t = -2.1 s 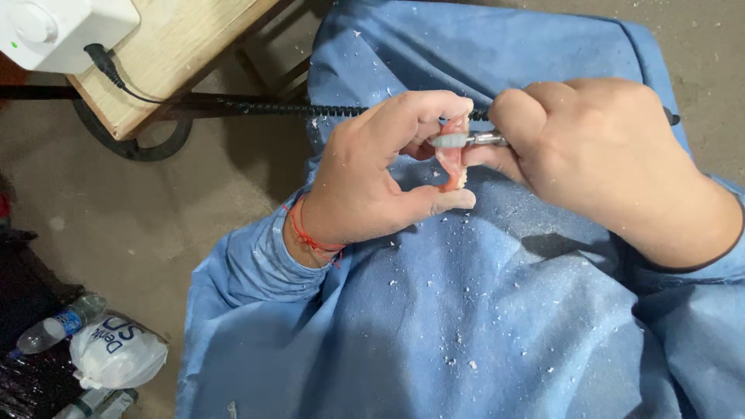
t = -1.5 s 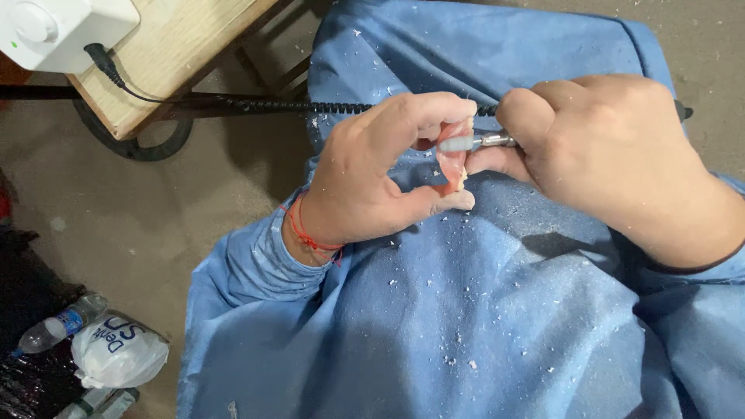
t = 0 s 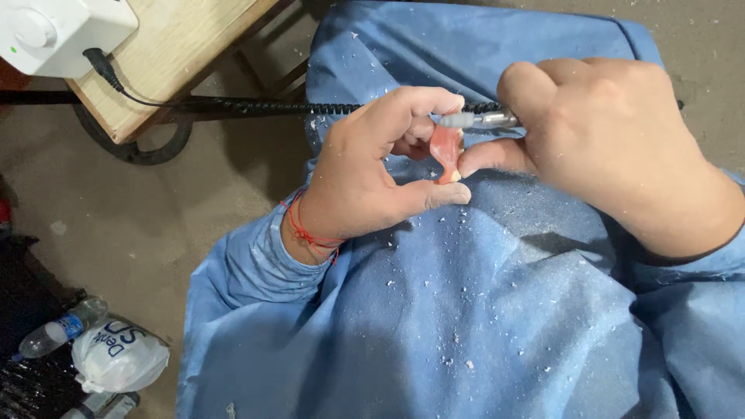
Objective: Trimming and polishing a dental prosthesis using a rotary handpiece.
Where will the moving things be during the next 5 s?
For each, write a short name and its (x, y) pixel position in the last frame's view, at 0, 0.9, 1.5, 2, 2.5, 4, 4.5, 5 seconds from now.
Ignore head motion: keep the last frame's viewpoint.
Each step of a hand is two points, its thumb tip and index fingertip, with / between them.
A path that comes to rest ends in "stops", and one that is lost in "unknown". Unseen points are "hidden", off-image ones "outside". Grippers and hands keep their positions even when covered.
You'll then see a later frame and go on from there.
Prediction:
corded rotary handpiece: (506, 119) (514, 122) (521, 110) (514, 131) (511, 126) (517, 124) (521, 125) (529, 118)
right hand: (457, 168)/(548, 115) (456, 176)/(562, 128) (458, 173)/(565, 120) (462, 172)/(562, 134) (457, 159)/(561, 126) (457, 161)/(570, 131) (461, 166)/(573, 131) (469, 159)/(584, 130)

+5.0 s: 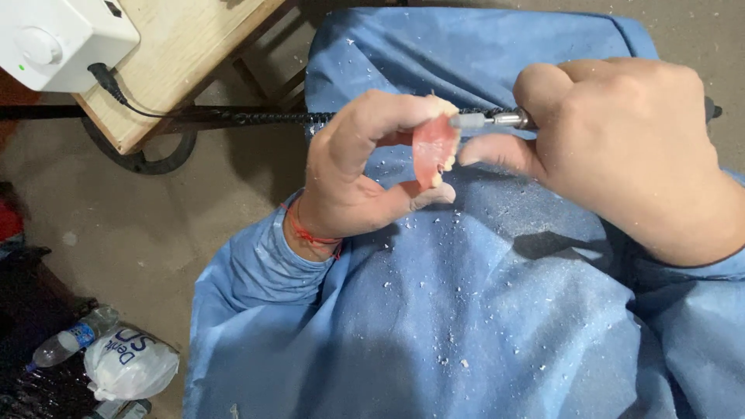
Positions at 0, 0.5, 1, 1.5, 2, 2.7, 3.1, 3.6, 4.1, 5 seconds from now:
pink denture: (434, 145) (440, 146) (442, 147) (444, 147) (443, 148) (444, 147) (445, 149) (442, 143) (445, 142) (448, 134)
corded rotary handpiece: (518, 119) (504, 126) (498, 139) (490, 136) (494, 131) (493, 129) (490, 128) (486, 141) (486, 153) (500, 145)
left hand: (452, 193)/(429, 109) (460, 162)/(441, 117) (461, 161)/(442, 123) (469, 177)/(452, 118) (468, 182)/(447, 116) (445, 147)/(461, 113) (433, 153)/(470, 115) (434, 161)/(466, 113) (446, 142)/(461, 115) (447, 138)/(444, 114)
right hand: (461, 161)/(573, 129) (458, 183)/(548, 131) (455, 170)/(539, 142) (456, 167)/(525, 134) (457, 170)/(523, 127) (452, 193)/(528, 123) (446, 194)/(525, 124) (440, 185)/(520, 127) (446, 187)/(521, 140) (445, 180)/(545, 134)

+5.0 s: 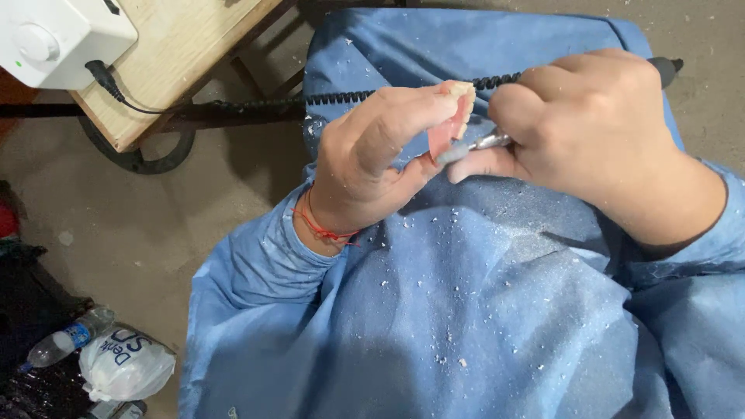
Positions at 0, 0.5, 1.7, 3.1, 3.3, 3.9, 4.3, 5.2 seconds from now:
corded rotary handpiece: (501, 139) (506, 123) (509, 118) (505, 110) (504, 99) (504, 104) (502, 100) (496, 112)
left hand: (448, 130)/(446, 103) (455, 133)/(444, 103) (436, 108)/(440, 100) (447, 126)/(440, 98) (431, 115)/(450, 92) (442, 123)/(453, 95) (440, 123)/(449, 94) (456, 145)/(448, 95)
right hand: (446, 174)/(545, 128) (450, 176)/(553, 120) (454, 154)/(552, 117) (453, 169)/(553, 111) (452, 162)/(556, 102) (453, 165)/(556, 104) (451, 171)/(551, 103) (459, 140)/(535, 107)

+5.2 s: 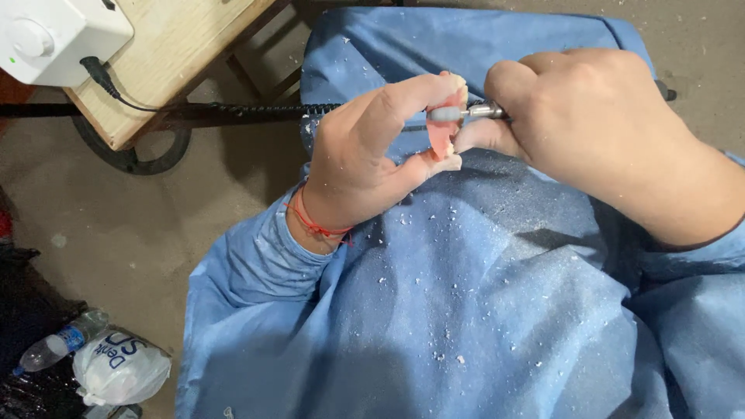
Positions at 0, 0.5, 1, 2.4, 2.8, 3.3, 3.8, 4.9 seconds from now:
corded rotary handpiece: (494, 111) (497, 108) (494, 109) (508, 102) (493, 109) (487, 117) (488, 118) (495, 111)
left hand: (454, 142)/(445, 91) (459, 144)/(446, 90) (455, 147)/(440, 88) (448, 119)/(443, 87) (442, 107)/(445, 90) (437, 108)/(444, 93) (432, 116)/(450, 97) (427, 95)/(445, 93)
right hand: (457, 139)/(532, 106) (455, 139)/(534, 107) (456, 137)/(525, 104) (461, 141)/(554, 109) (446, 149)/(535, 116) (447, 150)/(526, 121) (447, 147)/(527, 123) (443, 148)/(536, 122)

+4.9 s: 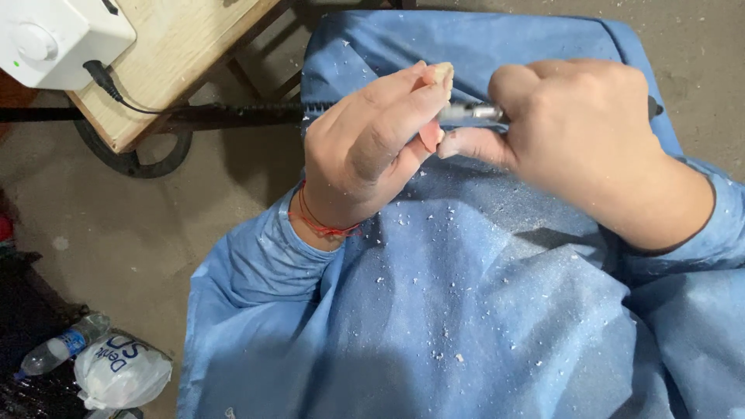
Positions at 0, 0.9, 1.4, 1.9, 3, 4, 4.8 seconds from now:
pink denture: (432, 122) (435, 114) (436, 117) (431, 119) (430, 120) (438, 103) (447, 125)
corded rotary handpiece: (492, 112) (498, 109) (494, 106) (488, 111) (492, 111) (513, 135) (519, 98)
left hand: (425, 97)/(442, 94) (437, 121)/(439, 93) (451, 164)/(433, 83) (445, 161)/(430, 94) (448, 164)/(430, 91) (472, 151)/(431, 91) (437, 122)/(445, 119)
right hand: (441, 149)/(533, 123) (454, 151)/(533, 109) (461, 130)/(539, 106) (451, 131)/(537, 113) (454, 135)/(530, 113) (459, 149)/(451, 119) (478, 131)/(493, 107)

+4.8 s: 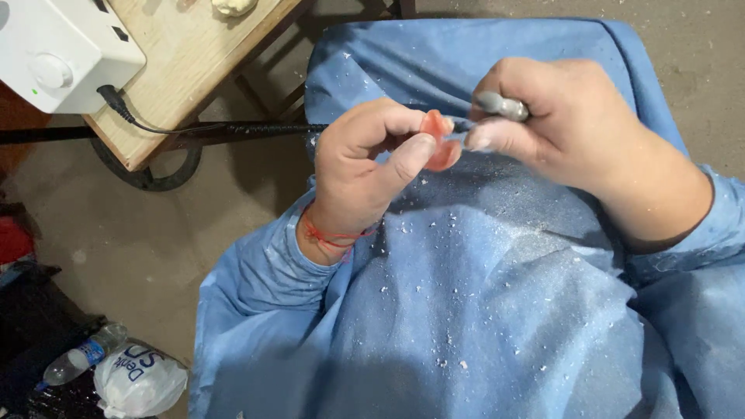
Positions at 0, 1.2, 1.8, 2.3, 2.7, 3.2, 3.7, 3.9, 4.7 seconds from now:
corded rotary handpiece: (512, 109) (483, 130) (491, 128) (499, 114) (491, 127) (490, 127) (491, 128) (496, 127) (489, 139)
left hand: (430, 138)/(438, 135) (433, 125)/(436, 140) (438, 127)/(446, 130) (434, 151)/(420, 160) (432, 148)/(421, 163) (437, 148)/(429, 163) (433, 149)/(438, 161) (436, 147)/(438, 165) (434, 153)/(458, 147)
right hand: (472, 143)/(488, 118) (453, 155)/(514, 132) (458, 151)/(526, 132) (470, 146)/(527, 119) (462, 144)/(539, 127) (464, 146)/(529, 123) (464, 152)/(532, 122) (468, 155)/(527, 125) (469, 156)/(515, 135)

